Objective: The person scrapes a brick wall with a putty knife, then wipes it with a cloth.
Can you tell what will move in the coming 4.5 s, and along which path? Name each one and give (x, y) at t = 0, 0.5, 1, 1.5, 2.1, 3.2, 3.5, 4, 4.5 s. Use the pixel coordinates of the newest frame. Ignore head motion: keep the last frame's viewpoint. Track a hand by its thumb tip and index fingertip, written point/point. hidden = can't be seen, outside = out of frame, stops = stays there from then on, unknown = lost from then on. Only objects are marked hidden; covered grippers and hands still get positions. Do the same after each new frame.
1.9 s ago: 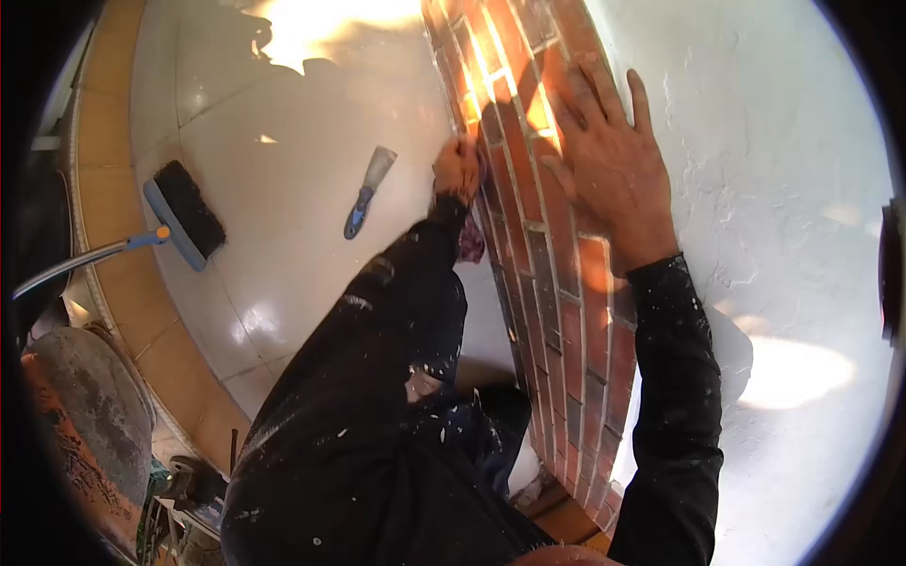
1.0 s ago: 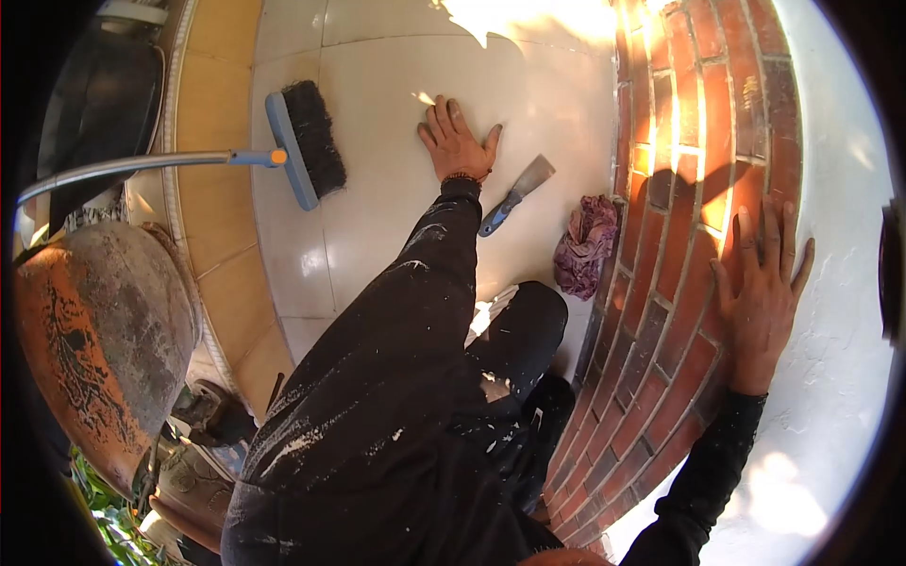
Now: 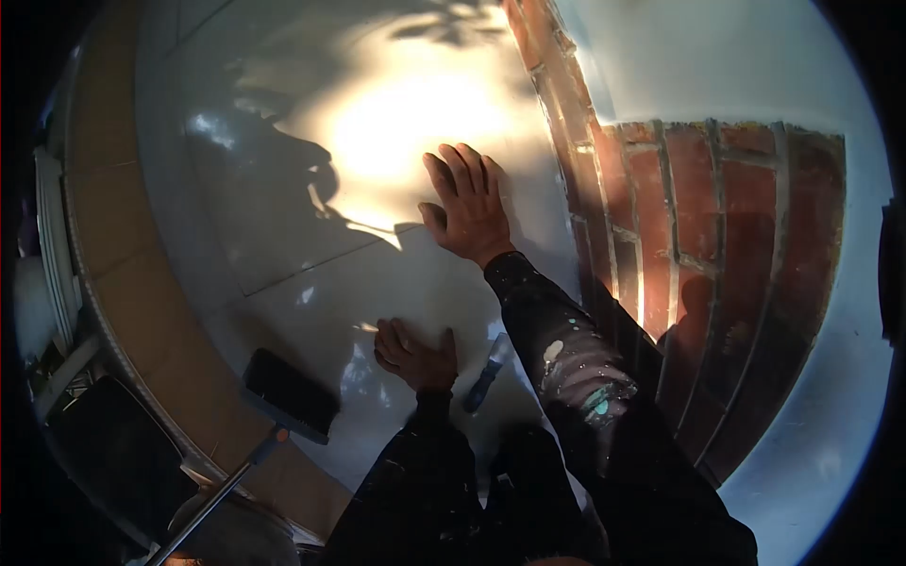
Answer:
putty knife with blue and black handle: (490, 372) (490, 372) (505, 355) (580, 384) (590, 360) stops
left hand: (447, 329)/(395, 317) (441, 333)/(397, 328) (515, 357)/(496, 339) (589, 348)/(588, 337) (596, 334)/(593, 328) stops
right hand: (427, 205)/(431, 156) (502, 298)/(521, 267) (519, 365)/(532, 340) stops

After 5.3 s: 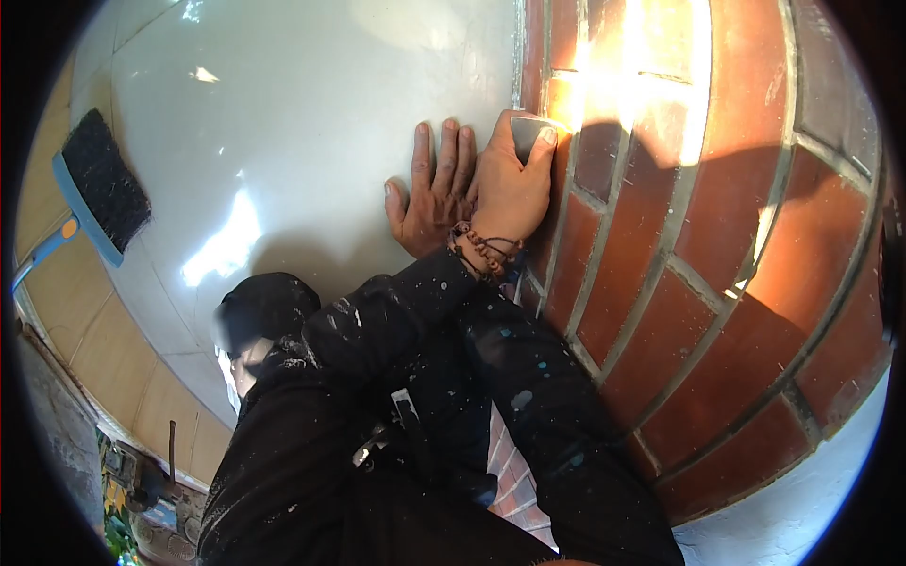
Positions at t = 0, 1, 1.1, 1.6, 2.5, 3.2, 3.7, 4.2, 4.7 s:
putty knife with blue and black handle: (521, 181) (497, 177) (489, 131) (456, 118) (462, 123) (456, 122) (450, 124) (443, 125) (442, 125)
left hand: (544, 128)/(534, 126) (526, 107)/(519, 110) (535, 107)/(529, 108) (535, 126)/(532, 121) (540, 131)/(535, 125) (531, 127)/(529, 117) stops
right hand: (394, 185)/(427, 128) (400, 194)/(427, 139) (397, 191)/(424, 137) (391, 185)/(425, 130) (392, 192)/(424, 144) (393, 189)/(423, 145) (395, 196)/(416, 156) stops

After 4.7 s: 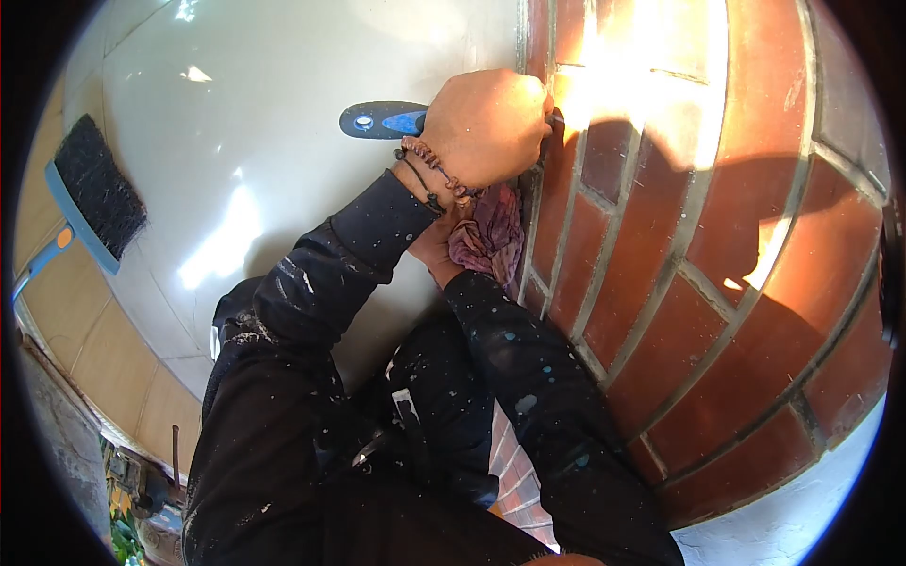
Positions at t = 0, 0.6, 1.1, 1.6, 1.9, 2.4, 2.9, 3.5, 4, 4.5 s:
putty knife with blue and black handle: (443, 122) (447, 128) (444, 126) (445, 127) (453, 131) (365, 64) (359, 57) stops
crumpled purple cloth: (490, 235) (490, 235) (490, 235) (490, 235) (490, 235) (490, 235) (475, 242) (476, 223) (474, 212) (496, 244)
left hand: (539, 127)/(536, 111) (549, 124)/(544, 114) (538, 119)/(530, 111) (549, 123)/(542, 109) (574, 130)/(565, 114) (433, 28)/(426, 7) (532, 163)/(511, 156) (550, 127)/(540, 128) (559, 117)/(550, 106) (622, 184)/(604, 176)
right hand: (387, 195)/(409, 154) (389, 196)/(412, 153) (389, 199)/(412, 155) (390, 195)/(412, 151) (383, 190)/(407, 145) (393, 184)/(426, 122) (324, 255)/(301, 217) (323, 254)/(300, 209) (324, 270)/(304, 223) (321, 261)/(304, 214)

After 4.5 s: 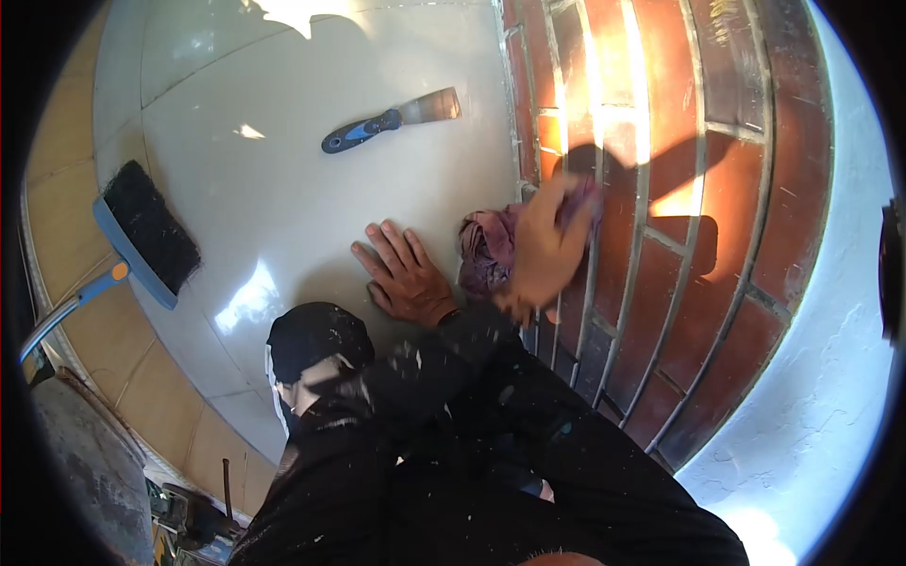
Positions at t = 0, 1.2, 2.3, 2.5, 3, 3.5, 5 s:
crumpled purple cloth: (517, 243) (495, 225) (474, 70) (488, 214) (469, 167) (481, 89) (484, 128)
left hand: (593, 186)/(581, 184) (365, 194)/(317, 155) (344, 269)/(241, 214) stops
right hand: (372, 285)/(358, 246) (376, 288)/(359, 251) (475, 68)/(493, 58) (489, 214)/(507, 198) (475, 105)/(489, 79) (433, 86)/(446, 45) (468, 92)/(490, 54)

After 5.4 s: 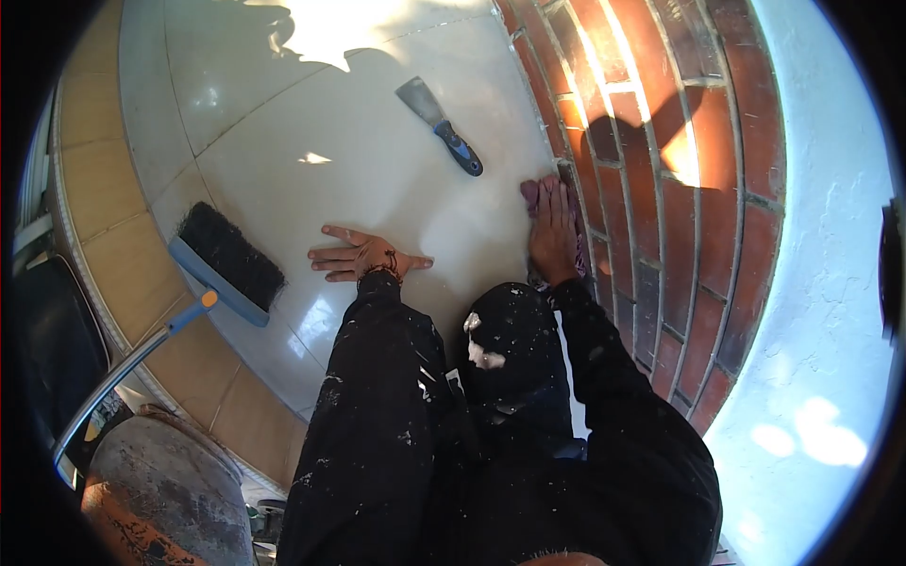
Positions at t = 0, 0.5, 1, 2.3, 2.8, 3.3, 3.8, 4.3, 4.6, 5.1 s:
putty knife with blue and black handle: (442, 129) (442, 129) (442, 129) (442, 129) (442, 129) (448, 215) (524, 196) (532, 185) (558, 151) (564, 161)
crumpled purple cloth: (552, 226) (558, 244) (532, 183) (515, 269) (521, 257) (521, 257) (521, 257) (521, 257) (521, 257) hidden
right hand: (544, 215)/(545, 180) (555, 240)/(559, 214) (530, 97)/(533, 89) (518, 247)/(535, 240) (476, 168)/(491, 162) (462, 228)/(460, 214) (510, 200)/(515, 166) (508, 190)/(512, 162) (512, 183)/(514, 154) (514, 166)/(514, 138)

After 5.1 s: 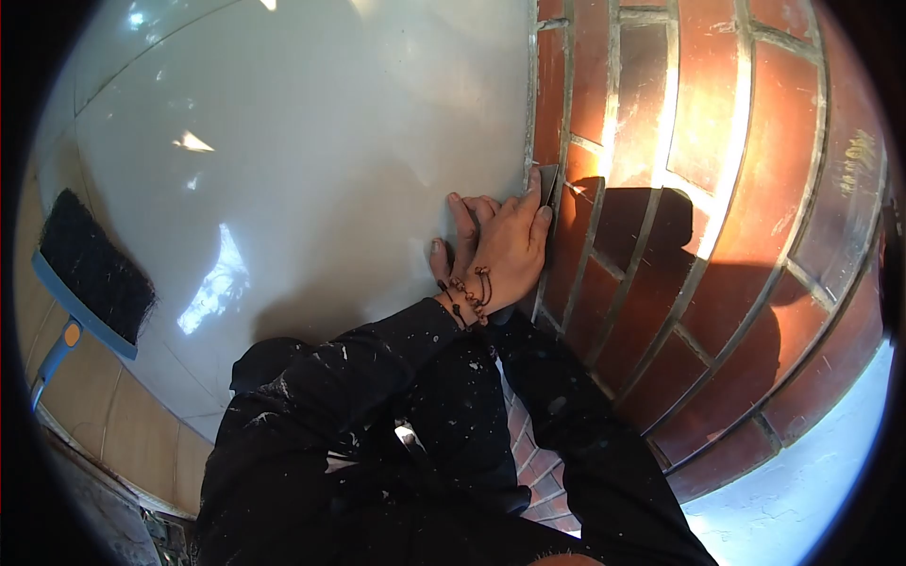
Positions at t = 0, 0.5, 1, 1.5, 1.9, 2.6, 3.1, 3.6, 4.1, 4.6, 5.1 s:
putty knife with blue and black handle: (541, 212) (534, 194) (541, 198) (538, 195) (541, 201) (541, 194) (537, 192) (539, 207) (532, 126) (546, 84) (552, 96)
left hand: (545, 214)/(532, 174) (540, 202)/(517, 169) (539, 210)/(525, 165) (532, 213)/(517, 166) (537, 212)/(525, 167) (538, 212)/(522, 162) (538, 210)/(524, 167) (540, 223)/(527, 178) (551, 90)/(538, 65) (543, 92)/(537, 60) (548, 89)/(537, 50)
right hand: (471, 197)/(484, 160) (471, 192)/(484, 153) (462, 189)/(474, 150) (459, 197)/(470, 157) (460, 202)/(470, 161) (447, 221)/(457, 177) (433, 236)/(444, 188) (437, 243)/(449, 190) (438, 258)/(448, 229) (439, 246)/(451, 210) (439, 262)/(450, 217)

